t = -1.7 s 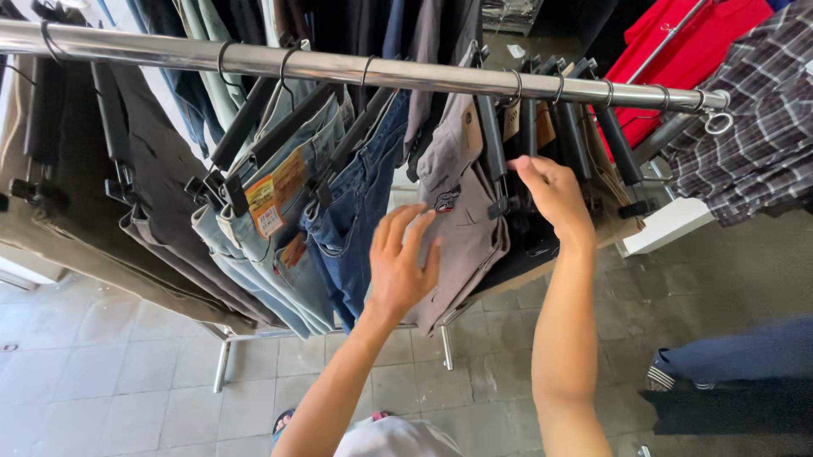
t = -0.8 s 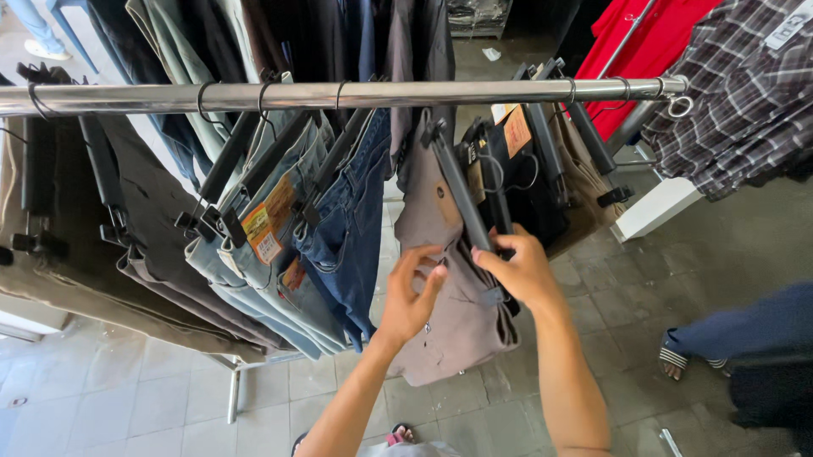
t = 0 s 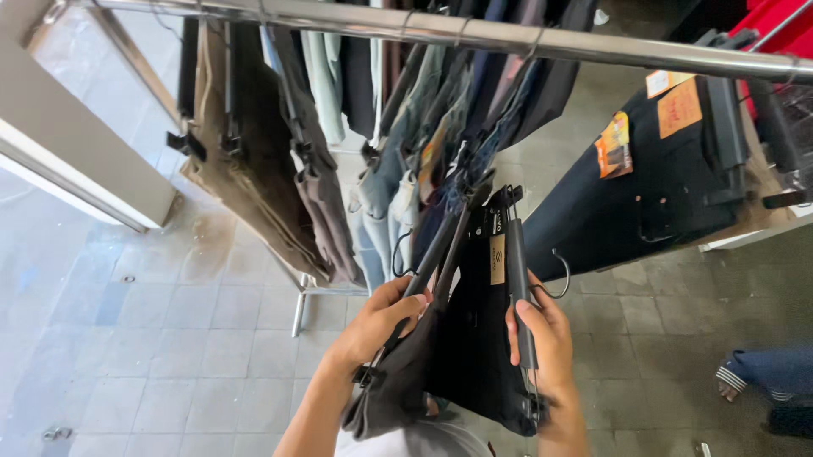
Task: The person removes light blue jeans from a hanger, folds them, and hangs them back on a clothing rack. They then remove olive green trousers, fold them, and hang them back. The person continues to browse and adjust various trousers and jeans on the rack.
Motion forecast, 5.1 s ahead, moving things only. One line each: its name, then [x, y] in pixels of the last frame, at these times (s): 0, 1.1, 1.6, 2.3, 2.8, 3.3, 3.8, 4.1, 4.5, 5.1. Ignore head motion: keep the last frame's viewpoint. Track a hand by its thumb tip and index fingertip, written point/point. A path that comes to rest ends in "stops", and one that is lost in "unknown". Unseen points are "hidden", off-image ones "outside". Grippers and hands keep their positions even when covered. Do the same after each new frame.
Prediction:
taupe gray trousers on hanger: [404, 343] [231, 344] [261, 344] [273, 332] [268, 343] [300, 352] [322, 359] [345, 342] [374, 321] [435, 311]
black trousers on hanger: [480, 324] [297, 317] [312, 268] [327, 208] [333, 209] [359, 208] stops
light blue jeans with yellow tag: [371, 216] [371, 216] [371, 216] [371, 216] [371, 216] [407, 224] [416, 235] [425, 216] [460, 205] [461, 194]
light blue jeans with orange tags: [413, 197] [413, 197] [413, 197] [413, 197] [413, 197] [413, 197] [413, 197] [484, 201] [545, 200] [566, 213]
dark blue jeans on hanger: [457, 178] [457, 178] [457, 178] [457, 178] [457, 178] [457, 178] [457, 178] [507, 200] [556, 170] [579, 183]
left hand: [425, 298]/[426, 307] [250, 305]/[264, 304] [280, 304]/[293, 303] [295, 293]/[308, 297] [303, 286]/[284, 310] [295, 349]/[300, 360] [320, 345]/[312, 363] [353, 315]/[359, 325] [375, 290]/[388, 292] [443, 253]/[464, 269]
right hand: [521, 303]/[517, 273] [373, 259]/[382, 231] [355, 163]/[367, 132] [347, 86]/[361, 60] [359, 93]/[363, 77] [368, 122]/[364, 92] [394, 126]/[403, 100] [421, 126]/[443, 127] [494, 132]/[509, 146] [521, 181]/[529, 165]

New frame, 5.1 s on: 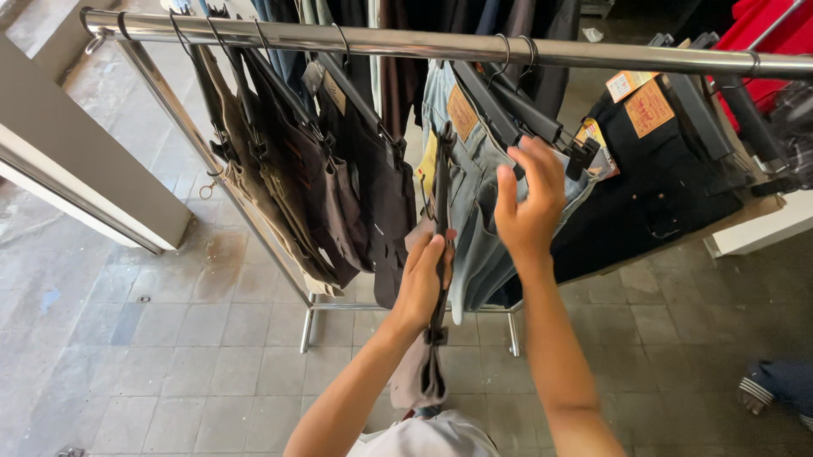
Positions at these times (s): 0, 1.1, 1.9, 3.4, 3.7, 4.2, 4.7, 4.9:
taupe gray trousers on hanger: [429, 292] [434, 239] [381, 226] [383, 217] [401, 187] stops
black trousers on hanger: [381, 203] [347, 152] [335, 192] [347, 177] [352, 152] [374, 171] stops
light blue jeans with yellow tag: [476, 209] [476, 209] [476, 209] [476, 209] [476, 209] [476, 209] [520, 157] [534, 157]
light blue jeans with orange tags: [559, 190] [559, 190] [559, 190] [559, 190] [559, 190] [559, 190] [515, 204] [519, 203]
dark blue jeans on hanger: [569, 165] [569, 165] [569, 165] [569, 165] [569, 165] [569, 165] [539, 189] [566, 185]
left hand: [435, 238]/[456, 253] [392, 186]/[351, 159] [301, 132]/[288, 124] [349, 154]/[357, 146] [351, 152]/[355, 136] [505, 166]/[486, 143] [534, 123]/[508, 127] [538, 122]/[518, 127]
right hand: [503, 167]/[510, 153] [439, 146]/[441, 157] [380, 154]/[393, 131] [385, 135]/[398, 68] [464, 145]/[481, 118] [591, 137]/[579, 129] [533, 129]/[527, 144] [606, 135]/[592, 146]

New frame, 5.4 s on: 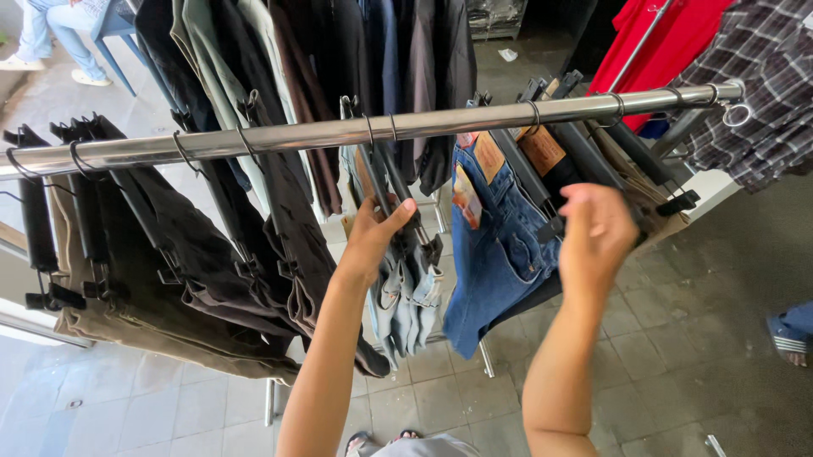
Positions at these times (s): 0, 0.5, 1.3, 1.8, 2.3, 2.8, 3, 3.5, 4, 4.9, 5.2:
light blue jeans with yellow tag: [385, 267] [373, 278] [388, 251] [389, 251] [388, 267] stops
light blue jeans with orange tags: [417, 279] [419, 266] [455, 244] [464, 266] [491, 369] [517, 405] [521, 392] [526, 371] [572, 368] [590, 418] [572, 406]
left hand: [411, 202]/[394, 200] [382, 198]/[384, 197] [402, 198]/[412, 194] [402, 200]/[405, 194] [512, 292]/[510, 241] [536, 340]/[515, 331] [541, 343]/[527, 332] [548, 352]/[555, 358] [623, 406]/[627, 403] [604, 379]/[606, 337] [541, 259]/[541, 239]
right hand: [561, 192]/[541, 194] [424, 197]/[417, 208] [473, 208]/[456, 200] [513, 235]/[483, 221] [596, 360]/[549, 347] [701, 358]/[718, 333] [584, 317]/[603, 310] [598, 293]/[601, 313] [686, 326]/[673, 354] [653, 385]/[648, 344] [634, 370]/[624, 307]

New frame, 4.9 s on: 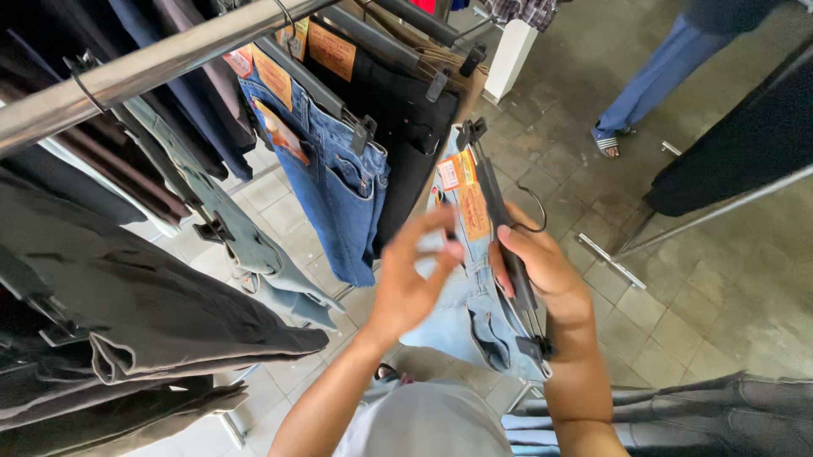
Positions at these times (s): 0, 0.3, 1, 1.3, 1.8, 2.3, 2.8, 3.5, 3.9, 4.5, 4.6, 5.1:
light blue jeans with yellow tag: [241, 241] [241, 241] [241, 241] [241, 241] [177, 234] [195, 231] [240, 208] [237, 188] [231, 185] [269, 205] stops
light blue jeans with orange tags: [476, 279] [455, 279] [324, 212] [305, 204] [297, 201] [297, 201] [297, 201] [297, 201] [282, 186] [286, 192] stops
dark blue jeans on hanger: [330, 171] [312, 162] [265, 138] [265, 138] [265, 138] [308, 128] [324, 138] [342, 155] [342, 155] [335, 152] stops
black jeans with orange patch: [400, 121] [400, 121] [400, 121] [400, 121] [400, 121] [400, 121] [400, 121] [374, 157] [373, 144] [373, 125] stops
khaki trousers on hanger: [445, 66] [445, 66] [445, 66] [445, 66] [445, 66] [445, 66] [445, 66] [445, 66] [445, 66] [404, 97] [413, 96] [491, 172]
left hand: [456, 246]/[446, 209] [375, 165]/[370, 145] [320, 247]/[272, 199] [248, 259]/[230, 237] [254, 237]/[206, 219] [269, 178]/[236, 182] [261, 190]/[254, 181] [312, 182]/[278, 176] [301, 192]/[275, 182] [392, 184]/[370, 174] [390, 182]/[371, 174] [410, 183]/[399, 176]
right hand: [501, 229]/[488, 197] [475, 225]/[451, 175] [248, 87]/[233, 72] [223, 94]/[213, 77] [337, 154]/[360, 126] [353, 138]/[356, 115] [356, 155]/[355, 128] [356, 82]/[345, 66] [370, 82]/[361, 59] [428, 56]/[410, 47] [449, 51]/[430, 42] [588, 107]/[541, 130]

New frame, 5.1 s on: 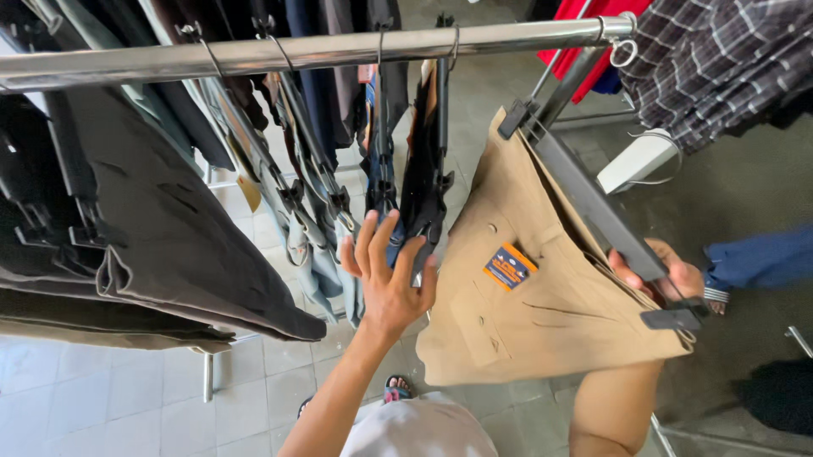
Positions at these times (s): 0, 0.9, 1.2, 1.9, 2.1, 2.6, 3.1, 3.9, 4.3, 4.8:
taupe gray trousers on hanger: [171, 235] [171, 235] [154, 253] [126, 270] [112, 270] [153, 254] stops
dark blue jeans on hanger: [381, 190] [381, 180] [381, 180] [381, 180] [381, 180] [381, 180] [381, 180] [381, 180] [381, 180] [417, 211]
black jeans with orange patch: [426, 184] [426, 184] [426, 184] [426, 184] [426, 184] [426, 184] [446, 181] [468, 210] [536, 250] [558, 231]
khaki trousers on hanger: [533, 279] [364, 339] [253, 306] [169, 247] [178, 235] [217, 220] stops
left hand: [430, 255]/[425, 242] [230, 273]/[199, 248] [204, 280]/[147, 261] [183, 285]/[168, 272] [170, 288]/[164, 266] [257, 289]/[230, 281] [410, 274]/[411, 248] [446, 254]/[439, 229] [438, 254]/[427, 241] [437, 192]/[412, 154]
right hand: [675, 267]/[610, 262] [428, 267]/[400, 294] [290, 214]/[276, 233] [133, 165]/[138, 175] [144, 169]/[149, 169] [235, 247]/[244, 210] [502, 182]/[500, 169] [487, 193]/[483, 180] [620, 247]/[581, 230] [622, 226]/[582, 210]

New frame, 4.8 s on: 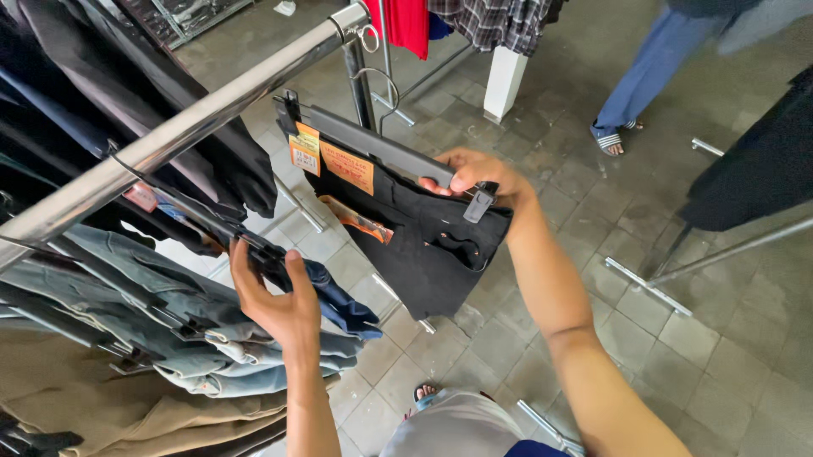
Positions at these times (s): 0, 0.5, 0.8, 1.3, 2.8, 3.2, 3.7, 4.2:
light blue jeans with yellow tag: [140, 343] [140, 343] [140, 343] [140, 343] [167, 346] [181, 333] [135, 389] [135, 389]
light blue jeans with orange tags: [197, 311] [197, 311] [197, 311] [197, 311] [256, 288] [231, 275] [220, 280] [220, 280]
dark blue jeans on hanger: [299, 273] [316, 256] [335, 248] [305, 218] [306, 187] stops
black jeans with orange patch: [413, 228] [377, 201] [370, 197] [329, 169] stops
khaki trousers on hanger: [108, 400] [108, 400] [108, 400] [108, 400] [108, 400] [108, 400] [52, 406] [110, 405]
left hand: [290, 257]/[240, 241] [318, 243]/[292, 236] [334, 213]/[310, 215] [334, 226]/[291, 217] [198, 319]/[173, 312] [210, 321]/[182, 313] [83, 413]/outside [106, 403]/[3, 405]
right hand: [458, 194]/[425, 195] [371, 159]/[358, 155] [358, 159]/[351, 153] [369, 152]/[373, 123] [238, 250]/[224, 235] [221, 264]/[208, 247] [156, 366]/[159, 320] [136, 442]/[137, 431]

